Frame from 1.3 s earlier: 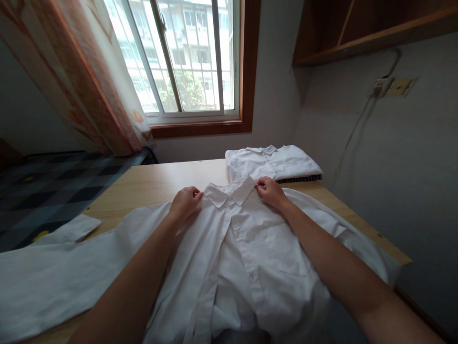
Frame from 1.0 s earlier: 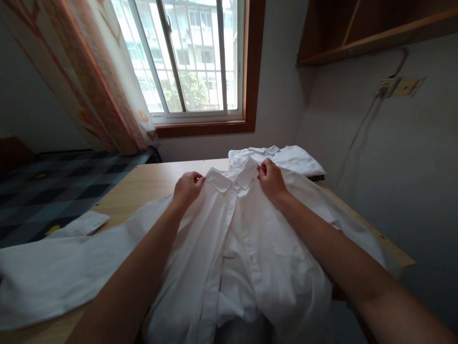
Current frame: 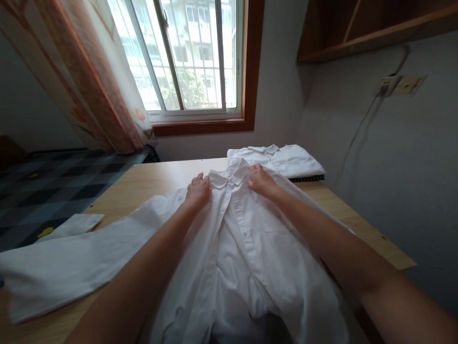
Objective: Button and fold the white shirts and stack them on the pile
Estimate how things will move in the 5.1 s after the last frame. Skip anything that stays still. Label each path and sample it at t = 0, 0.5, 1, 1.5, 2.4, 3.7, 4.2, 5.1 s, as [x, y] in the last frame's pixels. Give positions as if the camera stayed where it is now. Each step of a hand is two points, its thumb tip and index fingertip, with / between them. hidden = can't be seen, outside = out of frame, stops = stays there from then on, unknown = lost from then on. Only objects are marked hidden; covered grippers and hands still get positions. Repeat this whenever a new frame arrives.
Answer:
left hand: [209, 189]/[210, 179] [224, 210]/[226, 213] [227, 215]/[224, 214] [233, 206]/[229, 211] [239, 207]/[235, 214] [239, 209]/[237, 213] [239, 210]/[237, 215] [238, 212]/[237, 216]
right hand: [250, 181]/[246, 171] [233, 214]/[237, 208] [238, 212]/[239, 209] [238, 204]/[238, 205] [243, 205]/[246, 208] [240, 214]/[240, 214] [238, 206]/[242, 212] [242, 202]/[243, 206]

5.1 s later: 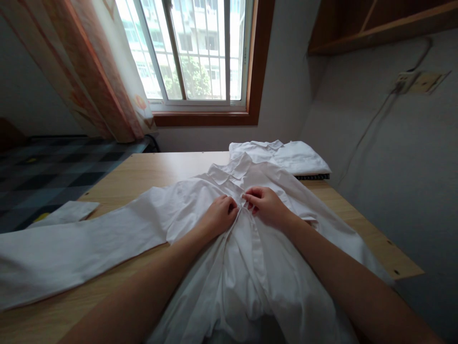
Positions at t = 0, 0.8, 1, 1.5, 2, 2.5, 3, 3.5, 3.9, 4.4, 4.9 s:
left hand: [237, 208]/[236, 212] [238, 205]/[235, 209] [239, 205]/[236, 209] [240, 208]/[237, 210] [239, 206]/[237, 210] [238, 206]/[237, 210] [235, 202]/[235, 212] [238, 201]/[233, 211] [238, 200]/[233, 207] [239, 200]/[233, 203] [240, 204]/[236, 201]
right hand: [242, 198]/[243, 202] [242, 204]/[246, 211] [240, 205]/[244, 213] [242, 204]/[244, 212] [245, 210]/[239, 211] [241, 208]/[239, 208] [239, 207]/[238, 209] [237, 205]/[239, 209] [238, 205]/[239, 208] [240, 203]/[240, 211] [240, 199]/[240, 205]

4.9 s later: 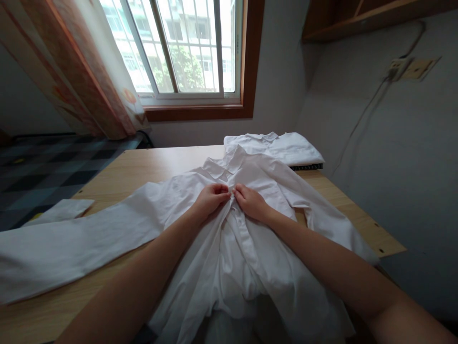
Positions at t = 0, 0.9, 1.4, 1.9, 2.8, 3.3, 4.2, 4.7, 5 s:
white long-sleeved button-up shirt: [234, 225] [234, 224] [233, 225] [232, 227] [231, 208] [229, 198] stops
left hand: [234, 196]/[231, 193] [229, 194]/[236, 187] [226, 197]/[224, 187] [197, 183]/[193, 186] [212, 147]/[210, 151] [207, 152]/[209, 145] [167, 180]/[153, 180] [153, 170]/[141, 174] [160, 172]/[157, 169]
right hand: [234, 191]/[235, 197] [241, 192]/[237, 192] [243, 195]/[240, 186] unknown

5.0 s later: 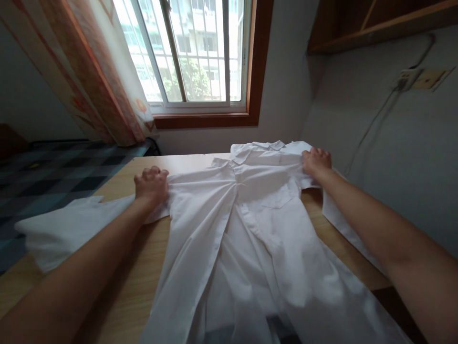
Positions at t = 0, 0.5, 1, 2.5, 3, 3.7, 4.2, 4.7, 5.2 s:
white long-sleeved button-up shirt: [240, 210] [239, 213] [241, 215] [247, 215] stops
left hand: [169, 180]/[167, 177] [232, 220]/[223, 222] [223, 245]/[214, 257] unknown
right hand: [303, 159]/[303, 156] [246, 222]/[245, 219] [249, 220]/[255, 223] [259, 209]/[264, 216] [255, 226]/[262, 231] [283, 242]/[269, 224] [285, 228]/[278, 228] [248, 211]/[251, 205] [252, 209]/[253, 212]

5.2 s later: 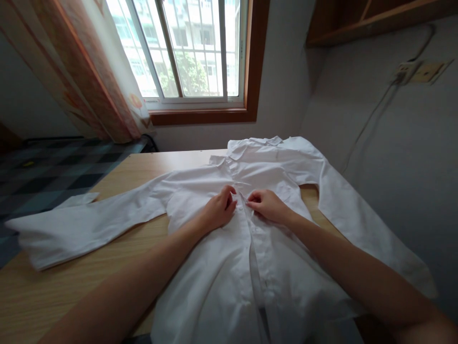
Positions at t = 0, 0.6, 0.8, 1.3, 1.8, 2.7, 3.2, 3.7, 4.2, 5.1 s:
left hand: [235, 203]/[238, 194] [239, 208]/[240, 209] [240, 210]/[237, 209] [240, 208]/[236, 211] [240, 207]/[235, 214] [240, 204]/[236, 209] [239, 204]/[237, 209] [241, 199]/[236, 211] [238, 201]/[235, 210] [237, 198]/[233, 208]

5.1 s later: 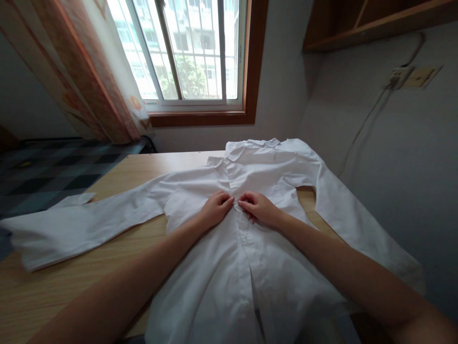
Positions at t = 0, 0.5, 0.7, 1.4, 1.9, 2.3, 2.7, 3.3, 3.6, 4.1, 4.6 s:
white long-sleeved button-up shirt: [238, 210] [239, 210] [238, 210] [237, 210] [238, 209] [239, 209] [238, 209] [238, 209] [238, 210] [238, 208] [237, 201]
left hand: [235, 199]/[230, 208] [234, 199]/[230, 209] [234, 199]/[230, 209] [235, 199]/[230, 208] [235, 198]/[229, 207] [236, 202]/[230, 207] [236, 202]/[230, 207] [229, 200]/[229, 196] [230, 217]/[229, 210] [229, 212]/[227, 200] [228, 200]/[226, 190]
right hand: [237, 204]/[240, 206] [238, 207]/[239, 206] [240, 206]/[239, 207] [237, 202]/[237, 206] [237, 198]/[244, 206] [237, 199]/[243, 208] [236, 198]/[241, 206] [241, 196]/[241, 205] [254, 212]/[253, 216] [253, 219]/[248, 204] [251, 205]/[246, 194]

